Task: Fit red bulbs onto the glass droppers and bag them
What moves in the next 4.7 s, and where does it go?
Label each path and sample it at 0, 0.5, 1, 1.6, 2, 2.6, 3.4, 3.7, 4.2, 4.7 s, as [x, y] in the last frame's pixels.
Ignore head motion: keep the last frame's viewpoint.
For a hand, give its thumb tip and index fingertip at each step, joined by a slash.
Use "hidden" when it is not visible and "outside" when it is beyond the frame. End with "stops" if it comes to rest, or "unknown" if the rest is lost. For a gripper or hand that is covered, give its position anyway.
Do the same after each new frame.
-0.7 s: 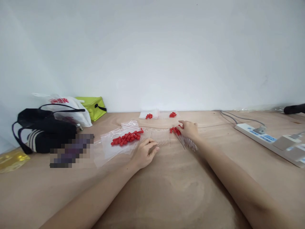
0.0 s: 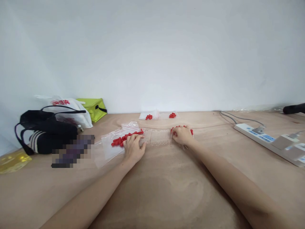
red rubber bulb: hidden hidden hidden [149, 148] [154, 149] [155, 149] [154, 150] [154, 152] [153, 148] [170, 128]
clear glass dropper tube: hidden hidden hidden [169, 144] [163, 149] [161, 149] [162, 150] [162, 151] [160, 148] hidden
left hand: [145, 143]/[144, 139] [145, 130]/[140, 130] [142, 130]/[139, 130] [147, 149]/[152, 144] [156, 150]/[157, 151] [155, 150]/[157, 151] [156, 151]/[156, 151] [157, 153]/[157, 155] [156, 150]/[156, 150] [140, 141]/[139, 136]
right hand: [175, 136]/[173, 136] [173, 136]/[173, 137] [172, 135]/[174, 135] [173, 146]/[171, 147] [167, 151]/[162, 151] [167, 150]/[161, 151] [168, 149]/[166, 151] [167, 151]/[166, 154] [163, 151]/[163, 153] [173, 134]/[172, 133]

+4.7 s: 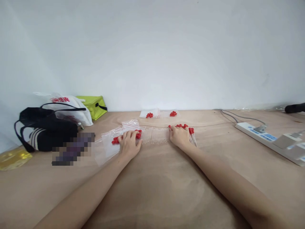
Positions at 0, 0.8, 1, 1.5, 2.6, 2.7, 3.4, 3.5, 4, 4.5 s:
red rubber bulb: hidden hidden hidden [151, 143] [155, 150] [155, 151] [154, 153] [154, 154] [155, 143] [169, 127]
clear glass dropper tube: hidden hidden hidden [164, 142] [162, 149] [162, 150] [161, 152] [161, 152] [162, 145] hidden
left hand: [141, 139]/[139, 134] [132, 134]/[135, 134] [131, 133]/[135, 131] [152, 145]/[153, 145] [158, 151]/[158, 152] [158, 151]/[158, 153] [159, 154]/[158, 155] [159, 154]/[158, 155] [155, 146]/[155, 140] [148, 143]/[148, 140]
right hand: [173, 132]/[172, 131] [171, 133]/[171, 134] [172, 131]/[173, 131] [172, 145]/[166, 144] [168, 150]/[163, 150] [169, 150]/[163, 150] [165, 152]/[163, 156] [165, 152]/[162, 156] [165, 146]/[165, 149] [173, 132]/[172, 131]

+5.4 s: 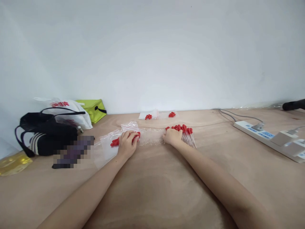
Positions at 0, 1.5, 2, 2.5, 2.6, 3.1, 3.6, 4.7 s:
red rubber bulb: hidden [155, 153] [154, 155] [165, 127] [170, 125] [169, 128] hidden hidden
clear glass dropper tube: hidden [163, 152] [162, 154] [170, 134] [174, 131] hidden hidden hidden
left hand: [137, 136]/[139, 136] [158, 153]/[160, 156] [160, 156]/[159, 157] [150, 145]/[149, 137] [148, 145]/[148, 139] [140, 139]/[136, 135] [138, 139]/[138, 138] [155, 149]/[158, 145]
right hand: [165, 135]/[167, 136] [171, 152]/[166, 154] [168, 154]/[166, 158] [171, 134]/[171, 137] [172, 130]/[173, 130] [167, 132]/[169, 133] [167, 135]/[166, 138] [169, 151]/[164, 149]

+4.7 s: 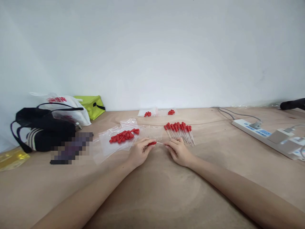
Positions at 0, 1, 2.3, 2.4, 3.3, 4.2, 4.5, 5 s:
red rubber bulb: [152, 144] [155, 151] [177, 125] [176, 125] hidden hidden hidden hidden
clear glass dropper tube: [162, 144] [162, 150] hidden hidden hidden hidden hidden hidden
red rubber bulb: hidden hidden hidden hidden hidden [153, 143] [152, 144] [153, 150]
clear glass dropper tube: hidden hidden hidden hidden hidden [161, 143] [160, 145] [161, 149]
left hand: [154, 146]/[157, 142] [157, 151]/[158, 152] [151, 147]/[152, 144] [150, 144]/[150, 141] [135, 134]/[135, 133] [152, 145]/[157, 143] [153, 146]/[155, 145] [157, 150]/[157, 153]
right hand: [168, 147]/[162, 146] [168, 150]/[165, 152] [177, 130]/[177, 130] [174, 129]/[176, 129] [163, 130]/[165, 132] [167, 147]/[162, 145] [165, 148]/[159, 146] [170, 149]/[163, 151]

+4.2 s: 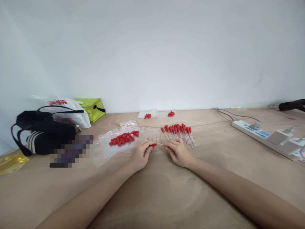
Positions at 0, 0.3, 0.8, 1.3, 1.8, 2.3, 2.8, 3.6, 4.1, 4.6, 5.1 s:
red rubber bulb: [153, 145] [152, 146] [154, 152] [153, 153] [173, 122] hidden hidden hidden hidden hidden hidden
clear glass dropper tube: [162, 144] [160, 146] [161, 151] [161, 152] [176, 128] hidden hidden hidden hidden hidden hidden
red rubber bulb: hidden hidden hidden hidden hidden hidden [144, 136] [155, 149] [155, 152] [154, 154] [154, 151]
clear glass dropper tube: hidden hidden hidden hidden hidden hidden hidden [165, 147] [162, 152] stops
left hand: [153, 147]/[157, 145] [153, 148]/[156, 147] [157, 152]/[158, 155] [158, 154]/[159, 155] [134, 138]/[133, 134] [133, 138]/[133, 138] [142, 141]/[144, 139] [156, 151]/[159, 150] [156, 152]/[159, 155] [158, 154]/[158, 157] [156, 152]/[159, 153]
right hand: [167, 149]/[162, 147] [165, 150]/[159, 148] [170, 151]/[164, 153] [165, 152]/[162, 155] [175, 128]/[174, 126] [165, 131]/[167, 134] [163, 134]/[163, 136] [171, 150]/[170, 152] [169, 151]/[165, 153] [167, 152]/[166, 156] [163, 153]/[163, 156]

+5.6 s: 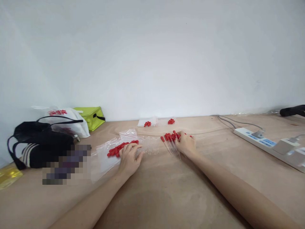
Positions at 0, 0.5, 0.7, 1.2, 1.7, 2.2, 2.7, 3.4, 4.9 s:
red rubber bulb: hidden hidden hidden hidden hidden [157, 157] [154, 161] [156, 165] hidden
clear glass dropper tube: hidden hidden hidden hidden [174, 155] [165, 157] [162, 161] [162, 165] hidden
left hand: [142, 152]/[142, 147] [133, 145]/[135, 143] [135, 147]/[137, 144] [136, 147]/[136, 146] [134, 146]/[136, 142] [154, 158]/[160, 157] [156, 162]/[158, 163] [159, 166]/[160, 168] [136, 143]/[138, 142]
right hand: [178, 138]/[178, 136] [164, 142]/[164, 144] [159, 143]/[162, 145] [159, 143]/[161, 145] [176, 155]/[175, 157] [171, 161]/[166, 159] [168, 163]/[163, 163] [165, 166]/[164, 168] [160, 143]/[161, 145]

